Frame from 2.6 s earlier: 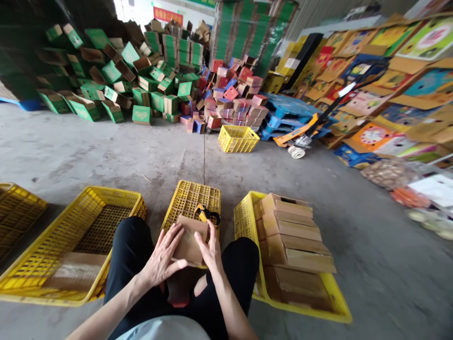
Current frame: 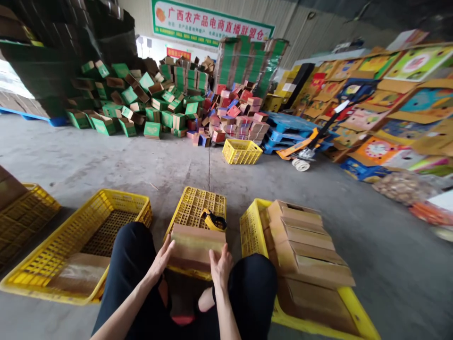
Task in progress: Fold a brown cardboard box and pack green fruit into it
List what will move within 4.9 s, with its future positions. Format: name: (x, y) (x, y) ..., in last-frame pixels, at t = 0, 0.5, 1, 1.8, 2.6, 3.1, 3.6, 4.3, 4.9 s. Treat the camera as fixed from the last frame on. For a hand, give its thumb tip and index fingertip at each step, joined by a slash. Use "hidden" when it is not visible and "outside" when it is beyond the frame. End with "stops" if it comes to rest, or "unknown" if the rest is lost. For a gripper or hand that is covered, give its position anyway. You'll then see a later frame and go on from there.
left hand: (172, 239)/(172, 232) (181, 266)/(176, 243) (182, 263)/(184, 246) (188, 269)/(195, 249) (179, 256)/(178, 238) (178, 251)/(180, 238) (181, 251)/(180, 238) (203, 259)/(201, 241) (198, 258)/(198, 240)
right hand: (214, 247)/(225, 242) (202, 264)/(219, 246) (203, 265)/(205, 248) (202, 271)/(196, 249) (194, 254)/(189, 239) (186, 249)/(181, 237) (220, 252)/(216, 240) (216, 240)/(217, 242) (224, 237)/(218, 242)

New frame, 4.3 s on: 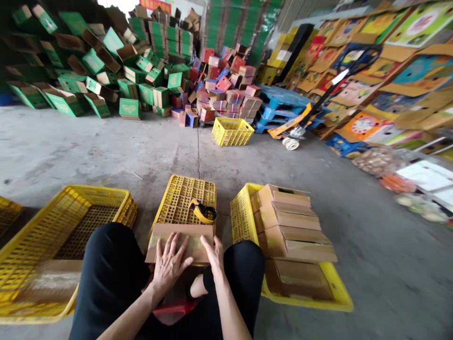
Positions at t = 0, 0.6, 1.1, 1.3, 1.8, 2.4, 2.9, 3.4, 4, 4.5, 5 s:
left hand: (190, 256)/(188, 237) (185, 256)/(185, 237) (174, 258)/(164, 237) (176, 258)/(172, 238) (179, 259)/(173, 239) (173, 265)/(163, 242) (177, 275)/(172, 252) (159, 269)/(157, 249) (160, 268)/(153, 248) (172, 260)/(169, 244) (165, 250)/(159, 233)

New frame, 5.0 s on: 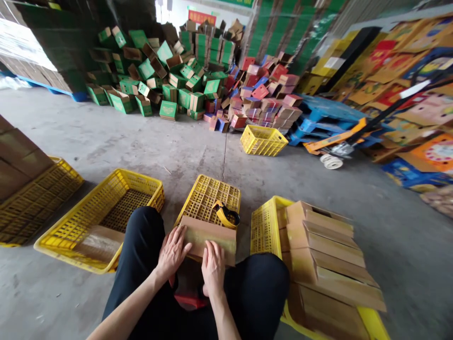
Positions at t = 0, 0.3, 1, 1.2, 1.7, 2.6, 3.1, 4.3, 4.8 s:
left hand: (190, 244)/(187, 227) (187, 241)/(187, 225) (186, 244)/(185, 227) (190, 244)/(187, 227) (204, 259)/(212, 244) (197, 255)/(200, 236) (186, 249)/(188, 230) (204, 245)/(199, 229) (188, 243)/(188, 227)
right hand: (208, 249)/(206, 241) (203, 242)/(200, 233) (222, 246)/(219, 236) (230, 249)/(229, 238) (219, 265)/(226, 246) (207, 259)/(219, 243) (210, 257)/(217, 242) (219, 252)/(228, 238) (220, 251)/(229, 238)

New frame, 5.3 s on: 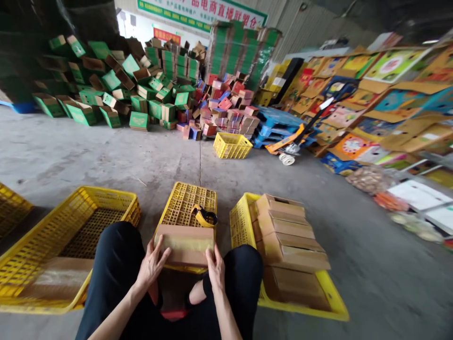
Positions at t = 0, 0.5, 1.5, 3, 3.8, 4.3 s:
taped brown cardboard box: (184, 246) (200, 239) (193, 233) (193, 233) (192, 236) (193, 238)
left hand: (167, 250)/(166, 237) (177, 242)/(183, 237) (181, 262)/(183, 231) (190, 255)/(195, 239) (197, 255)/(197, 232) (186, 241)/(188, 225)
right hand: (208, 248)/(211, 241) (189, 248)/(201, 226) (185, 248)/(183, 229) (197, 231)/(191, 226) (208, 236)/(201, 228) (208, 237)/(203, 231)

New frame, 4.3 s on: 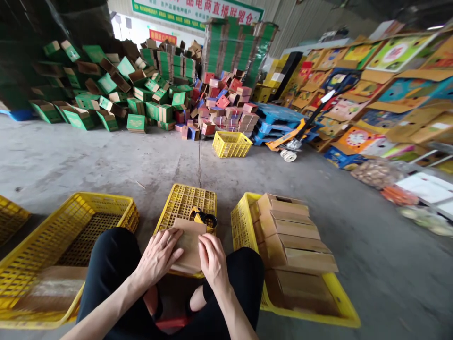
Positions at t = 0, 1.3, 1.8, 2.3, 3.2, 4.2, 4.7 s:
left hand: (180, 248)/(183, 231) (179, 263)/(185, 244) (179, 263)/(186, 245) (178, 262)/(184, 245) (190, 254)/(194, 235) (186, 260)/(181, 229) (184, 258)/(181, 232)
right hand: (203, 244)/(197, 237) (193, 266)/(191, 257) (201, 247)/(200, 244) (205, 243)/(201, 239) (195, 252)/(195, 234) (179, 250)/(180, 228) (194, 250)/(199, 230)

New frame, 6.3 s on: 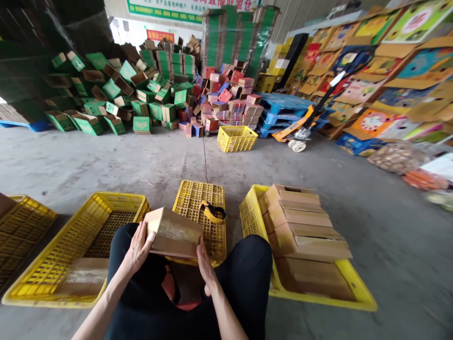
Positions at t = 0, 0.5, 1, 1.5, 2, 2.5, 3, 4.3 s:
taped brown cardboard box: (173, 233) (194, 237) (192, 238) stops
left hand: (154, 238)/(153, 220) (166, 232)/(168, 225) (170, 240)/(168, 226) (180, 238)/(174, 225) (183, 242)/(183, 229) (183, 242)/(181, 228) (186, 246)/(181, 228) (190, 251)/(192, 240)
right hand: (200, 245)/(199, 233) (212, 245)/(219, 233) (204, 249)/(215, 234) (194, 241)/(205, 229) (188, 245)/(184, 230) (202, 242)/(199, 229) (204, 257)/(213, 229) (208, 254)/(201, 242)

